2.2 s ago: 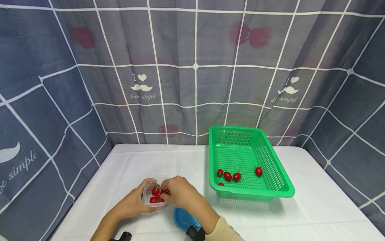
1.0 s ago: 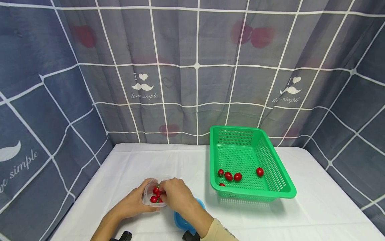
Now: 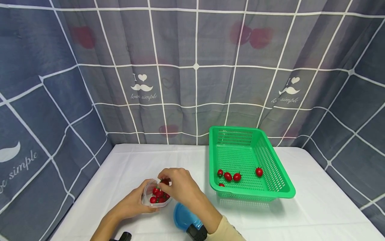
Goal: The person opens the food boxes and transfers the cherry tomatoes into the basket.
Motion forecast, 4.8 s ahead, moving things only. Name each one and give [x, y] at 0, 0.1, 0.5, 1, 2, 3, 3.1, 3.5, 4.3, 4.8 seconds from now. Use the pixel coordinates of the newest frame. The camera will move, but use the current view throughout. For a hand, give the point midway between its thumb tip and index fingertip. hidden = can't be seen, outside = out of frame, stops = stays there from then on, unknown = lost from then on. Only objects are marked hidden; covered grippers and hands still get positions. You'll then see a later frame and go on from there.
red cherry tomato: [165, 182] [167, 179] [174, 169] [187, 160] hidden [223, 178] stops
right hand: [156, 185] [158, 181] [166, 171] [180, 162] [221, 145] [215, 147] [212, 147] [196, 154] [168, 173] [153, 191]

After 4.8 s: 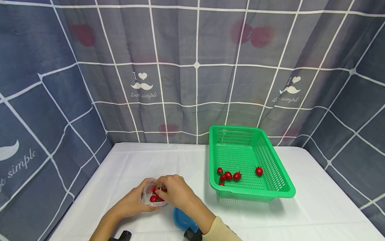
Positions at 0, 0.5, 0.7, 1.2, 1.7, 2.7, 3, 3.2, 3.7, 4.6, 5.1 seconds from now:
red cherry tomato: [155, 190] [155, 190] [155, 190] [154, 191] [153, 192] [153, 186] [157, 179] [161, 174] [179, 159] [221, 145] [227, 147]
right hand: [153, 190] [153, 196] [153, 196] [151, 197] [150, 199] [149, 192] [153, 185] [157, 180] [173, 164] [218, 147] [225, 148]

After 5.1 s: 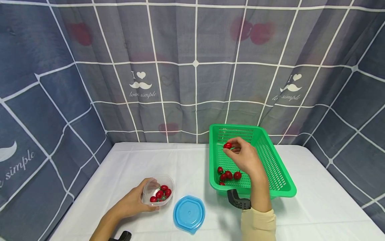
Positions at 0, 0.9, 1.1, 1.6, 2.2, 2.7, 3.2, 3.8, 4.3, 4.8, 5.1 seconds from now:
red cherry tomato: [227, 146] [241, 186] stops
red cherry tomato: [159, 194] [159, 194] [159, 194] [159, 194] [159, 194] [159, 194] [159, 193] [159, 193] [159, 192] [158, 187] [159, 181]
right hand: [225, 147] [217, 150] [211, 151] [191, 158] [173, 169] [159, 185] [156, 198] [154, 199] [155, 199] [153, 192] [155, 184]

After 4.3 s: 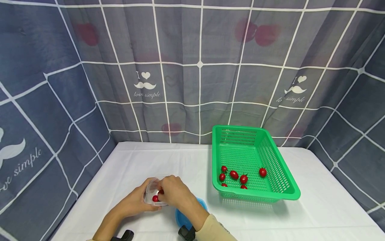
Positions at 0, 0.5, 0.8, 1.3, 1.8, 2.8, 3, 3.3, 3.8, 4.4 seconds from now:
red cherry tomato: [161, 192] [161, 187] [162, 181] [172, 168] [192, 155] [230, 145] [233, 146] [235, 147] [239, 185] hidden
right hand: [158, 199] [156, 192] [158, 184] [168, 171] [189, 158] [229, 146] [232, 146] [235, 146] [235, 144] [224, 145]

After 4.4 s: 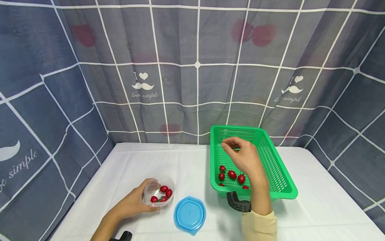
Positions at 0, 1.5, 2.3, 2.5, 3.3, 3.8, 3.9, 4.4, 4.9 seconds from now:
red cherry tomato: [154, 199] [154, 199] [154, 199] [154, 199] [154, 198] [153, 197] [153, 197] [153, 189] [158, 178]
right hand: [222, 145] [163, 185] [151, 202] [151, 202] [151, 203] [150, 202] [150, 202] [150, 194] [154, 182]

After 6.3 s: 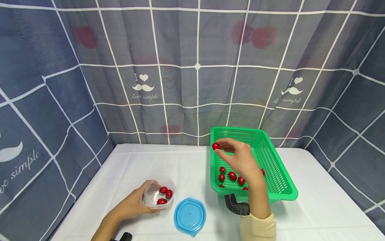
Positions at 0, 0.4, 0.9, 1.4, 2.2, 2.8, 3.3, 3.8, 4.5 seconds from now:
red cherry tomato: [216, 147] [225, 147] [229, 150] [230, 184] stops
right hand: [214, 149] [223, 150] [229, 151] [226, 150] [196, 158] [175, 169] [161, 183] [157, 198] [154, 198]

